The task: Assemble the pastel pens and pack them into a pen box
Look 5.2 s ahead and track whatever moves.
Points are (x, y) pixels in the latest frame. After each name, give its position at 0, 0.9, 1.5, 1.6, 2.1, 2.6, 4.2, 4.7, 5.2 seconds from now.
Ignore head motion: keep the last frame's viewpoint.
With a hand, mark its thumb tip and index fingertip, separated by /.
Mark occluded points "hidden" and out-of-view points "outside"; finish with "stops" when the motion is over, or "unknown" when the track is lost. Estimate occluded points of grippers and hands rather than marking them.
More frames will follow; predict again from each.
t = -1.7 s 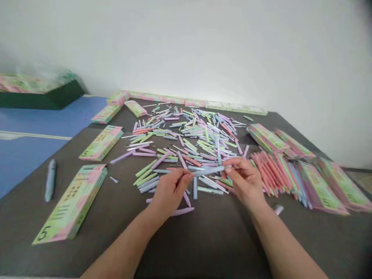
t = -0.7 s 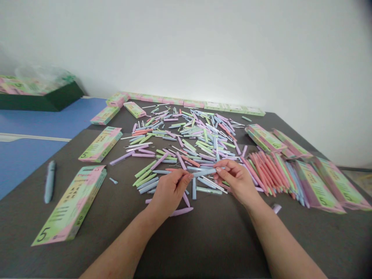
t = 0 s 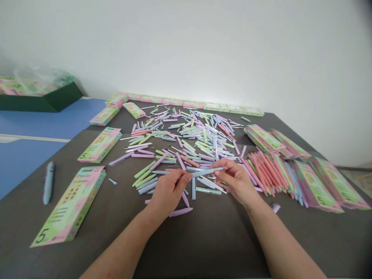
light blue pen body: (195, 174) (195, 174) (194, 173) (194, 174) (195, 174) (194, 183) stops
light blue pen tip section: (214, 170) (212, 171) (214, 168) (214, 169) (214, 170) (210, 175) (208, 178) (209, 180) (208, 176)
left hand: (189, 175)/(190, 179) (189, 175)/(190, 179) (188, 173)/(188, 178) (188, 174)/(189, 179) (188, 173)/(188, 178) (197, 186)/(199, 181) (199, 188)/(199, 190) (199, 190)/(200, 191) (197, 187)/(198, 186)

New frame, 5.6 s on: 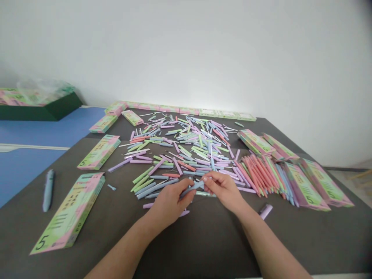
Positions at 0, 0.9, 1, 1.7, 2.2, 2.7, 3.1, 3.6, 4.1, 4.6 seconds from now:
light blue pen tip section: (202, 184) (207, 179) (207, 180) (220, 182) (217, 180) (219, 180) (218, 177) (216, 182) (213, 184) (214, 186)
left hand: (194, 192)/(194, 189) (191, 190)/(193, 185) (191, 190)/(194, 186) (189, 188)/(192, 185) (190, 194)/(195, 183) (189, 190)/(191, 188) (193, 191)/(193, 182) (190, 192)/(191, 186) (192, 198)/(198, 188) (184, 185)/(185, 174)
right hand: (204, 178)/(201, 184) (209, 180)/(206, 177) (207, 181)/(206, 177) (218, 171)/(216, 175) (206, 181)/(205, 181) (209, 180)/(209, 183) (210, 179)/(208, 178) (208, 185)/(206, 188) (206, 187)/(203, 187) (206, 190)/(202, 192)

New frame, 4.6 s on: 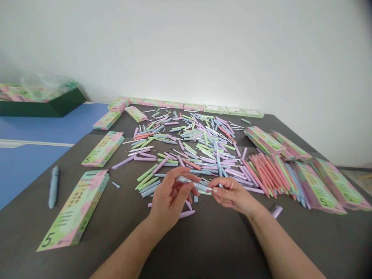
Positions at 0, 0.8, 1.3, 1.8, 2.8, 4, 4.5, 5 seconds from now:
light blue pen body: (191, 184) (191, 179) (191, 178) (191, 176) (182, 170) (182, 168) (184, 169) (189, 171)
light blue pen tip section: (221, 186) (223, 186) (222, 185) (222, 184) (231, 170) (225, 170) (220, 170) (211, 174)
left hand: (191, 185)/(192, 173) (187, 173)/(186, 173) (187, 173)/(184, 174) (189, 173)/(186, 173) (180, 167)/(175, 167) (178, 166)/(174, 165) (178, 166)/(175, 166) (183, 169)/(180, 169)
right hand: (213, 189)/(208, 191) (211, 185)/(208, 189) (211, 185)/(208, 188) (209, 183)/(206, 185) (244, 163)/(235, 166) (236, 167)/(229, 166) (229, 170)/(223, 168) (218, 177)/(217, 173)

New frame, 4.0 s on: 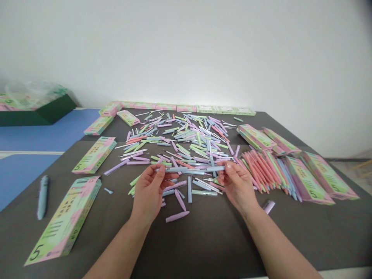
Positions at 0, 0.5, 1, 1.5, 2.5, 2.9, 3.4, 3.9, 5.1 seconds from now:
light blue pen body: (173, 170) (176, 171) (180, 173) (181, 174) (184, 175) (185, 177) (184, 175) stops
light blue pen tip section: (216, 169) (212, 170) (202, 174) (203, 175) (207, 174) (206, 177) (205, 173) stops
left hand: (169, 168)/(165, 167) (169, 169)/(167, 168) (174, 171)/(172, 171) (174, 172)/(174, 171) (179, 175)/(178, 174) (180, 176)/(180, 175) (178, 175)/(177, 174) (178, 175)/(176, 173) (174, 171)/(177, 175)
right hand: (226, 165)/(220, 165) (220, 169)/(215, 167) (210, 177)/(208, 173) (210, 178)/(210, 175) (211, 178)/(210, 171) (213, 173)/(213, 188) (213, 175)/(212, 175) (211, 179)/(210, 171) (212, 176)/(213, 173)

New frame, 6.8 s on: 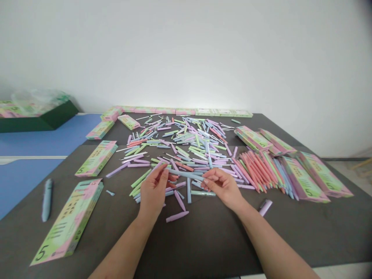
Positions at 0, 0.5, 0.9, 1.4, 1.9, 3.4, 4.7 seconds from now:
light blue pen body: (178, 173) (178, 173) (176, 172) (175, 173) (249, 144) hidden hidden
light blue pen tip section: (198, 177) (197, 178) (193, 179) (192, 179) (262, 156) hidden hidden
left hand: (171, 170)/(169, 165) (171, 171)/(170, 165) (168, 170)/(166, 162) (171, 170)/(169, 165) (172, 173)/(165, 163) (187, 177)/(190, 173) (194, 189)/(196, 173)
right hand: (204, 181)/(205, 179) (202, 181)/(202, 179) (198, 185)/(195, 181) (198, 185)/(196, 187) (265, 160)/(263, 159) (223, 182)/(221, 184) (198, 183)/(193, 186)

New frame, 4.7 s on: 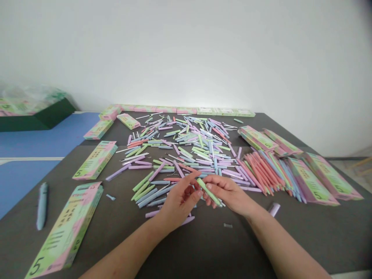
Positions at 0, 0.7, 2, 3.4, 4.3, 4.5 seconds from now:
light green pen body: (209, 192) (190, 179) hidden (166, 173) (177, 180) (177, 181)
small green pen part: hidden hidden hidden hidden (199, 166) (198, 174)
left hand: (201, 193)/(202, 176) (186, 173)/(185, 175) (188, 193)/(194, 186) (172, 170)/(175, 175) (189, 178)/(191, 177) (190, 179)/(191, 178)
right hand: (206, 187)/(199, 189) (230, 220)/(229, 221) (204, 185)/(196, 188) (176, 139)/(175, 141) (202, 170)/(198, 164) (199, 177)/(198, 173)

